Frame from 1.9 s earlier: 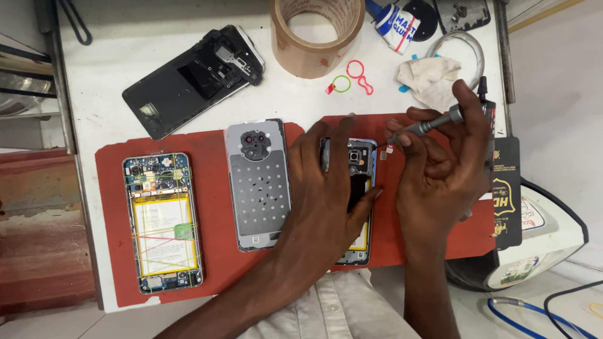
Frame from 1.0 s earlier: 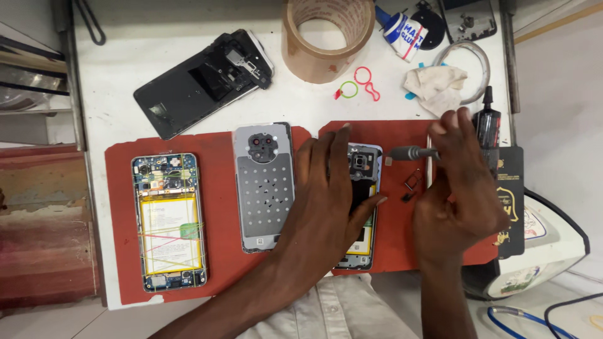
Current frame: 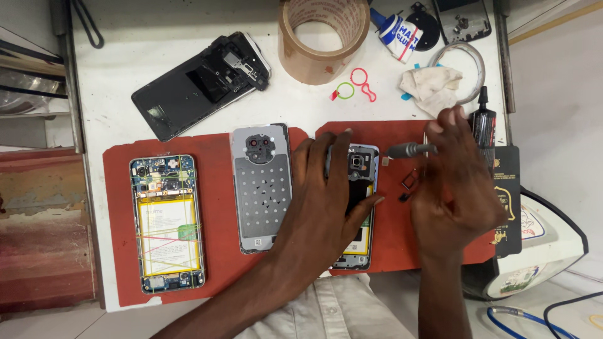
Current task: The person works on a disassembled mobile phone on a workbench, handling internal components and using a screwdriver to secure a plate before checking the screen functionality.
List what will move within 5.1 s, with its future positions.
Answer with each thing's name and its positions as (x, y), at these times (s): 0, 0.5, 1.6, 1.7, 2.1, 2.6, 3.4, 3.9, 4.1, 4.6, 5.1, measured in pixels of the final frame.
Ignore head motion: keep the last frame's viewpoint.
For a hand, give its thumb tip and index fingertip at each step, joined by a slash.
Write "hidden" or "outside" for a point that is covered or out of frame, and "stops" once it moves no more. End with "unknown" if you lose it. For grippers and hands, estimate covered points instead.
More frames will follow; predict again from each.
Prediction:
grey precision screwdriver: (409, 150) (410, 153) (399, 206) (391, 204) (401, 192) (402, 208) (395, 233) (391, 239) (394, 229) (405, 225) (383, 241)
lavender phone with open back: (352, 206) (349, 206) (339, 208) (341, 205) (340, 178) stops
left hand: (379, 201)/(345, 133) (376, 199)/(383, 158) (344, 282)/(355, 193) (354, 278)/(364, 195) (345, 243)/(367, 199) (344, 248)/(348, 215) (333, 254)/(334, 206) (358, 256)/(353, 232) (359, 248)/(354, 228) (301, 211)/(300, 198) (257, 196)/(247, 183)
right hand: (435, 157)/(436, 126) (425, 158)/(442, 127) (395, 200)/(412, 158) (384, 204)/(398, 160) (400, 185)/(426, 145) (401, 211)/(429, 176) (419, 217)/(405, 214) (411, 230)/(415, 230) (401, 240)/(419, 215) (403, 227)/(442, 194) (389, 239)/(403, 227)

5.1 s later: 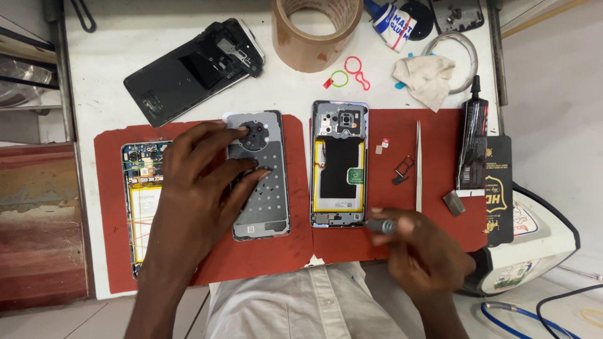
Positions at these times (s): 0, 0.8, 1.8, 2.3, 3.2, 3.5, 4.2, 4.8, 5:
grey precision screwdriver: (385, 227) (392, 230) (396, 204) (369, 228) (375, 226) (383, 216) (378, 213) (365, 222) (370, 220)
left hand: (261, 179)/(251, 166) (336, 239)/(336, 220) (294, 198)/(289, 187) (273, 186)/(261, 176) (344, 234)/(340, 216) (347, 233)/(341, 218) (284, 192)/(278, 179) (286, 204)/(275, 185) (310, 227)/(309, 216)
right hand: (391, 226)/(406, 211) (404, 229)/(416, 227) (397, 209)/(432, 177) (367, 235)/(379, 225) (392, 218)/(393, 218) (389, 220)/(410, 198) (386, 216)/(405, 189) (373, 221)/(381, 213) (388, 214)/(388, 207)

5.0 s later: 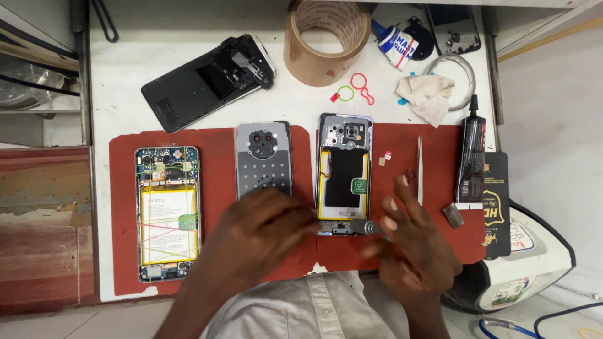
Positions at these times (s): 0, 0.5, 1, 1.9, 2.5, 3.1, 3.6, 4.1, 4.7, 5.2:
grey precision screwdriver: (368, 227) (368, 226) (384, 220) (366, 230) (364, 250) (363, 241) (372, 241) (384, 224) (358, 234) (356, 238)
left hand: (311, 233)/(310, 221) (338, 240)/(334, 226) (299, 219)/(308, 200) (278, 189)/(267, 181) (315, 241)/(313, 225) (330, 250)/(344, 231) (335, 247)/(347, 233) (289, 202)/(290, 192) (270, 188)/(261, 181) (298, 230)/(301, 218)
right hand: (386, 222)/(386, 214) (388, 229)/(390, 213) (387, 225)/(417, 197) (377, 232)/(372, 219) (360, 256)/(357, 252) (362, 247)/(370, 240) (383, 244)/(391, 231) (391, 228)/(416, 203) (355, 238)/(367, 222) (372, 239)/(373, 228)

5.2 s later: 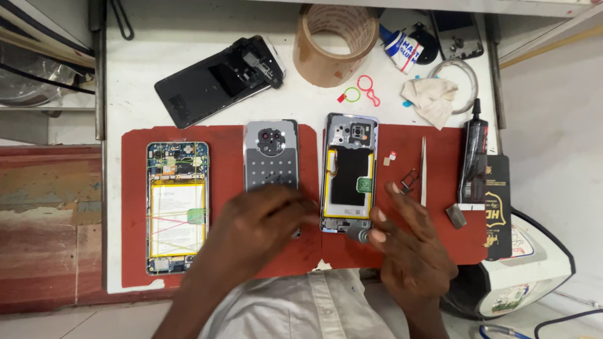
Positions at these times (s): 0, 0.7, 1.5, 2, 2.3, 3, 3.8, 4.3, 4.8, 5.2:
grey precision screwdriver: (362, 234) (373, 238) (350, 219) (346, 215) (335, 224) (333, 240) (352, 227) (349, 213) (325, 221) (323, 230)
left hand: (305, 225)/(308, 213) (329, 244)/(336, 233) (277, 185)/(267, 175) (274, 181)/(267, 170) (296, 214)/(297, 203) (316, 242)/(314, 226) (320, 241)/(316, 224) stops
right hand: (378, 236)/(379, 224) (364, 243)/(390, 222) (353, 222)/(374, 188) (351, 222)/(367, 193) (341, 229)/(340, 221) (356, 239)/(355, 221) (363, 225)/(385, 198) (362, 214)/(381, 182) (359, 223)/(346, 211) (363, 223)/(348, 214)

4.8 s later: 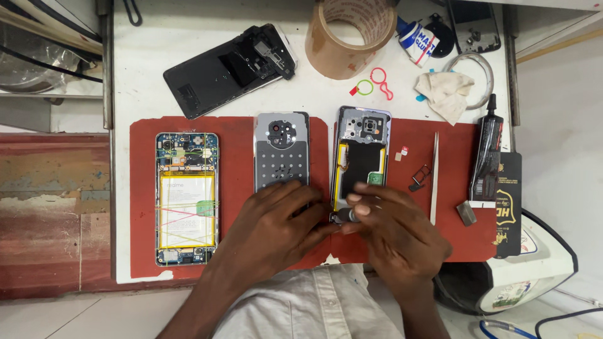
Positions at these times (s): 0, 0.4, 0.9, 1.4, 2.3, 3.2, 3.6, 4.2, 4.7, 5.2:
grey precision screwdriver: (350, 215) (349, 223) (356, 226) (379, 219) (368, 199) (368, 199) (368, 199) (368, 199) (368, 199) hidden
lavender phone with open back: (361, 167) (361, 168) (360, 169) (360, 168) (363, 171) (390, 203) (311, 204) (271, 174) (283, 171) (301, 160)
small grey metal pry blade: (466, 214) (466, 214) (466, 214) (466, 214) (466, 214) (466, 214) (466, 214) (460, 208) (460, 208) (449, 218)
left hand: (334, 232)/(321, 218) (334, 234)/(325, 217) (334, 232)/(325, 218) (326, 228)/(328, 216) (349, 245)/(341, 231) (322, 201)/(283, 123) (319, 199)/(309, 157) (256, 188)/(270, 119) (276, 161)/(291, 139) (324, 154)/(262, 107)
right hand: (372, 217)/(361, 205) (376, 218)/(363, 208) (362, 225)/(366, 220) (375, 220)/(408, 194) (398, 179)/(410, 150) (416, 214)/(455, 189) (313, 255)/(313, 246) (453, 216)/(471, 207) (458, 215)/(484, 210) (445, 219)/(451, 210)

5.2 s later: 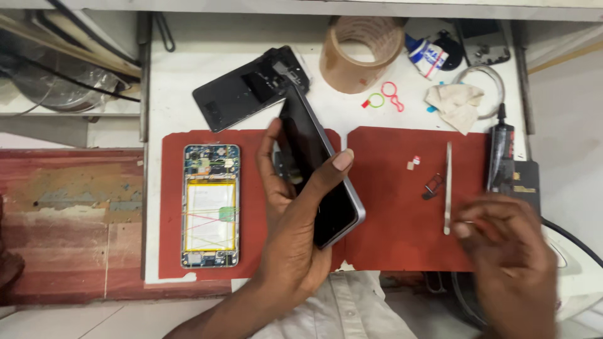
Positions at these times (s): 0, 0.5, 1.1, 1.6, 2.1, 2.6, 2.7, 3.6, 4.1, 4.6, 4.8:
lavender phone with open back: (318, 168) (333, 154) (366, 177) (363, 198) (357, 207) (360, 205) (360, 203) (373, 206) (369, 200) (359, 190) (361, 192)
small grey metal pry blade: (464, 224) (383, 208) (452, 198) (429, 212) (463, 203) (439, 204) (439, 205) (455, 214) (457, 199) (460, 185) (450, 187)
left hand: (341, 161)/(283, 119) (369, 174)/(325, 124) (359, 229)/(362, 173) (326, 214)/(395, 139) (343, 223)/(366, 165) (339, 211)/(385, 162) (346, 204)/(389, 164) (362, 203)/(400, 170) (360, 201)/(391, 168) (350, 190)/(387, 155) (351, 191)/(390, 156)
right hand: (459, 225)/(466, 217) (382, 216)/(390, 202) (448, 207)/(447, 191) (425, 225)/(432, 205) (469, 212)/(466, 192) (440, 206)/(455, 195) (440, 208)/(462, 197) (454, 211)/(466, 212) (426, 212)/(436, 214) (464, 187)/(475, 180) (450, 188)/(464, 182)

